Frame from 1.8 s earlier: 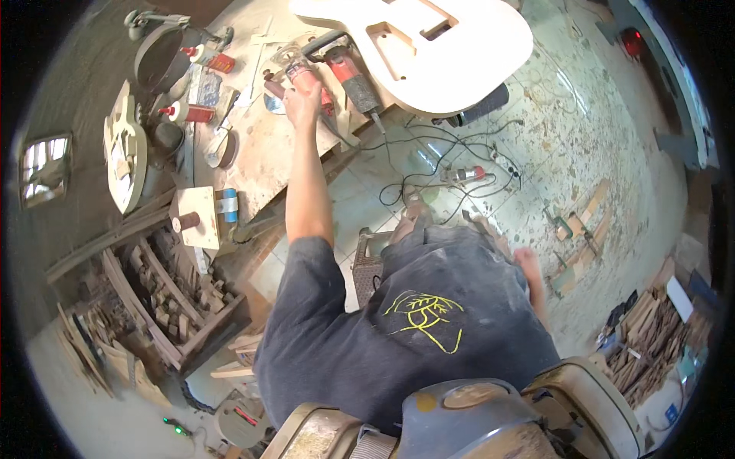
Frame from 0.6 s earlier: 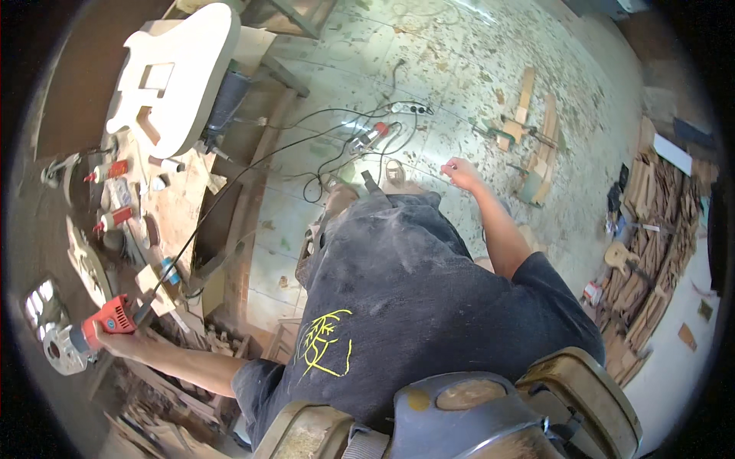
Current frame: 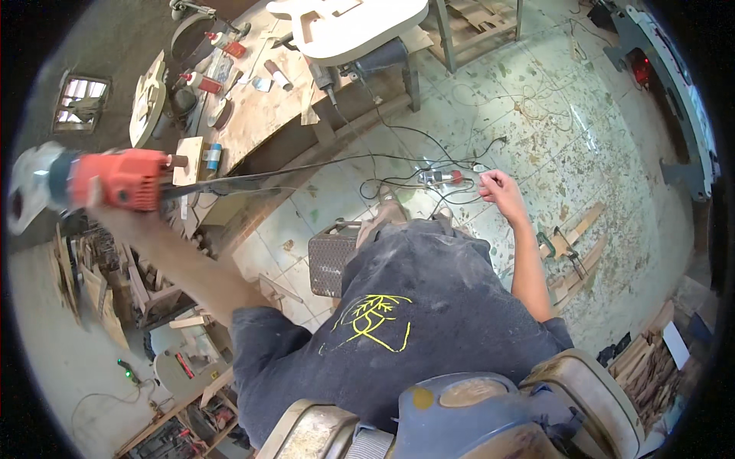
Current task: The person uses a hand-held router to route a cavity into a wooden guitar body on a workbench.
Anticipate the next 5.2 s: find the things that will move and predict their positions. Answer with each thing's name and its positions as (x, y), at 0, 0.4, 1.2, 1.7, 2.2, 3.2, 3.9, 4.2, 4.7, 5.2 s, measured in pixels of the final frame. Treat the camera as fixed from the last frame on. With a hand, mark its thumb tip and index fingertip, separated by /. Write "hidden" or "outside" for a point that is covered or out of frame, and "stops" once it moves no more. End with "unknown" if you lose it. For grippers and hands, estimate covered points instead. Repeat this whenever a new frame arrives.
red hand-held router with clear base: (92, 180) (130, 108) outside outside outside outside outside outside stops
right hand: (482, 176)/(479, 179) (444, 155)/(444, 157) outside/(418, 3) outside outside outside outside outside outside outside

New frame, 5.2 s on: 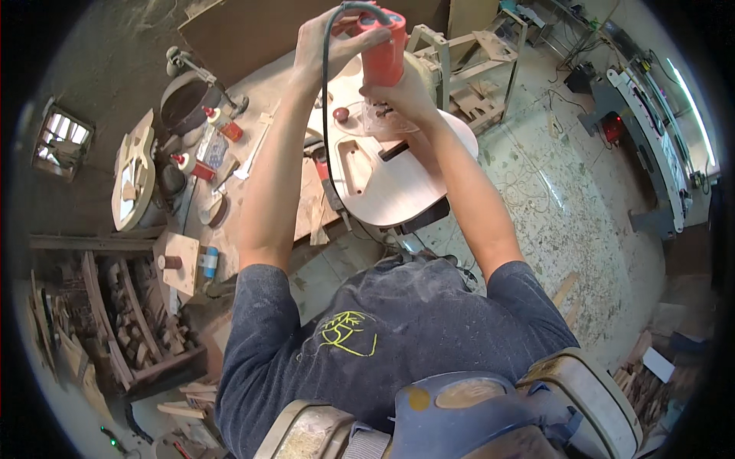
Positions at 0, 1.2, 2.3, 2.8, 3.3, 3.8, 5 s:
red hand-held router with clear base: (382, 67) (385, 66) (378, 62) (374, 63) (370, 65) (365, 69) (352, 74)
left hand: (383, 34)/(369, 12) (349, 131)/(338, 111) (345, 126)/(338, 107) (339, 126)/(333, 106) (335, 123)/(329, 108) (332, 122)/(325, 113) (324, 124)/(311, 121)
right hand: (363, 90)/(371, 71) (365, 87)/(371, 73) (360, 82)/(365, 66) (356, 81)/(360, 62) (351, 83)/(359, 67) (346, 87)/(354, 71) (330, 94)/(339, 73)

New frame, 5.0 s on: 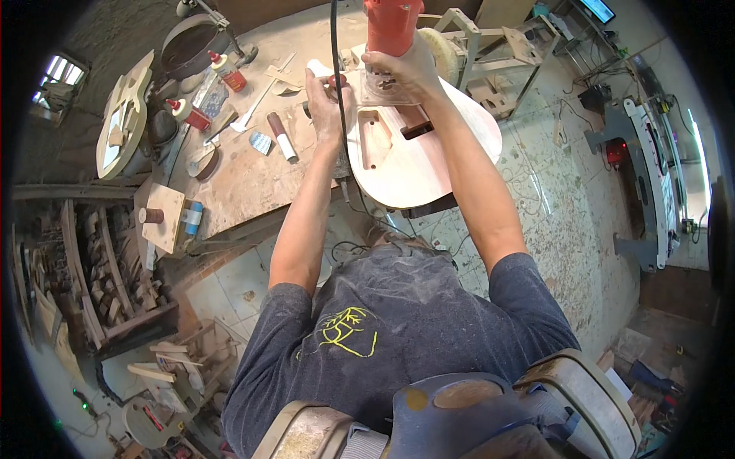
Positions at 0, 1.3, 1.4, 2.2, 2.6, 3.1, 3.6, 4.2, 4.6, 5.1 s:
red hand-held router with clear base: (388, 40) (388, 49) (387, 49) (408, 67) (417, 74) (412, 69) (395, 53) (380, 42) (395, 56) (416, 75)
left hand: (344, 86)/(331, 80) (348, 98)/(340, 92) (347, 99)/(339, 93) (356, 118)/(351, 104) (363, 125)/(358, 113) (361, 121)/(356, 108) (357, 103)/(328, 95) (348, 89)/(321, 100) (361, 103)/(333, 104) (377, 123)/(350, 117)
right hand: (364, 55)/(375, 36) (363, 67)/(374, 46) (363, 68)/(374, 48) (384, 87)/(394, 69) (392, 96)/(401, 75) (386, 89)/(396, 69) (373, 72)/(382, 58) (360, 62)/(369, 37) (375, 77)/(385, 58) (394, 99)/(401, 82)

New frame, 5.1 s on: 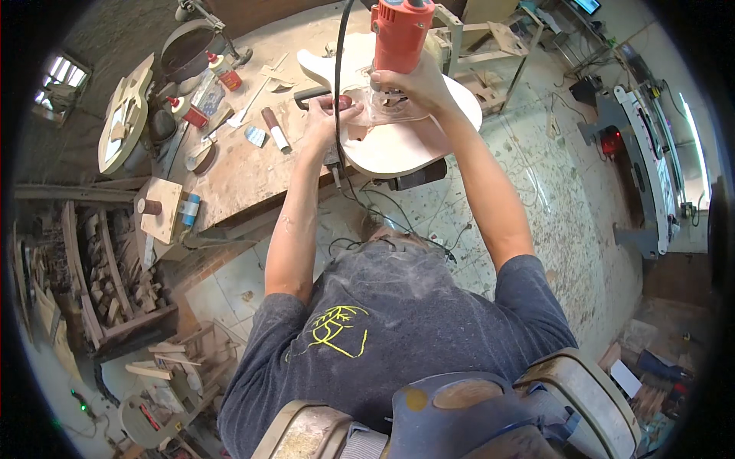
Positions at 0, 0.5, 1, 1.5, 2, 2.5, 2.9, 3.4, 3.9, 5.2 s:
red hand-held router with clear base: (396, 57) (390, 48) (378, 39) (397, 57) (406, 64) (412, 68) (417, 66) (426, 65) (436, 63) (438, 55)
left hand: (363, 104)/(339, 103) (355, 98)/(331, 103) (348, 89)/(328, 99) (355, 104)/(341, 91) (361, 115)/(350, 99) (365, 116)/(357, 102) (366, 116)/(354, 97) (377, 113)/(346, 85) (387, 111)/(337, 72) (387, 103)/(376, 89)
right hand: (375, 75)/(382, 62) (368, 62)/(375, 49) (359, 53)/(368, 48) (372, 73)/(380, 60) (380, 82)/(387, 63) (385, 84)/(394, 66) (391, 82)/(399, 62) (401, 81)/(408, 65) (409, 79)/(415, 59) (416, 67)/(422, 57)

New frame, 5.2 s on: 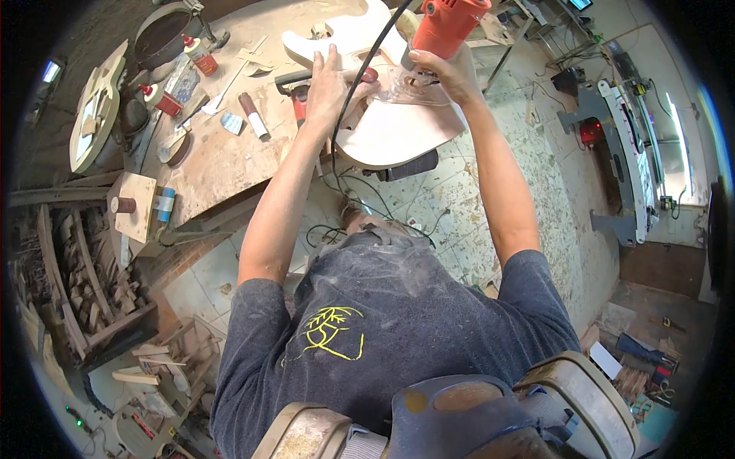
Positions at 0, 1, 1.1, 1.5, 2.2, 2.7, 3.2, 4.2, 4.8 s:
red hand-held router with clear base: (435, 42) (419, 23) (417, 21) (417, 20) (406, 14) (401, 9) (392, 7) (380, 9) (369, 11)
left hand: (375, 90)/(363, 74) (363, 80)/(350, 62) (362, 80)/(348, 62) (362, 82)/(347, 63) (356, 75)/(336, 53) (353, 70)/(335, 50) (347, 68)/(329, 50) (329, 69)/(315, 60) (320, 60)/(306, 63)
right hand: (412, 54)/(417, 44) (396, 39)/(398, 25) (395, 38)/(397, 24) (394, 36)/(398, 25) (385, 26)/(389, 17) (380, 22)/(384, 13) (374, 21)/(378, 13) (360, 23)/(363, 14) (349, 23)/(354, 16)

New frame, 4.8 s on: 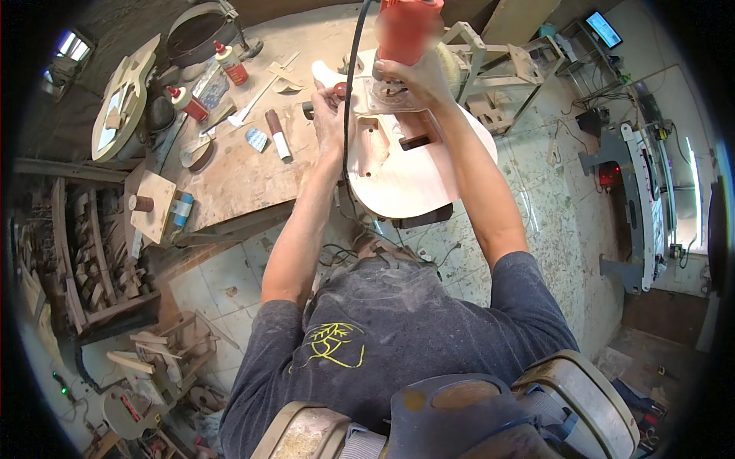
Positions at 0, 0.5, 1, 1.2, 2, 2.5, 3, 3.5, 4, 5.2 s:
red hand-held router with clear base: (401, 48) (392, 51) (388, 53) (389, 54) (395, 63) (400, 68) (405, 75) (416, 86) (422, 92) (426, 82)
left hand: (347, 94)/(333, 94) (343, 99)/(329, 91) (336, 96)/(328, 91) (335, 96)/(327, 91) (348, 114)/(336, 101) (349, 120)/(336, 107) (353, 127)/(342, 111) (359, 136)/(349, 118) (360, 141)/(354, 129) (372, 131)/(360, 113)
right hand: (380, 62)/(385, 54) (370, 65)/(376, 55) (363, 70)/(370, 50) (364, 71)/(372, 50) (370, 80)/(378, 67) (376, 86)/(382, 78) (381, 94)/(388, 81) (389, 106)/(397, 89) (393, 115)/(402, 96) (400, 102)/(407, 90)

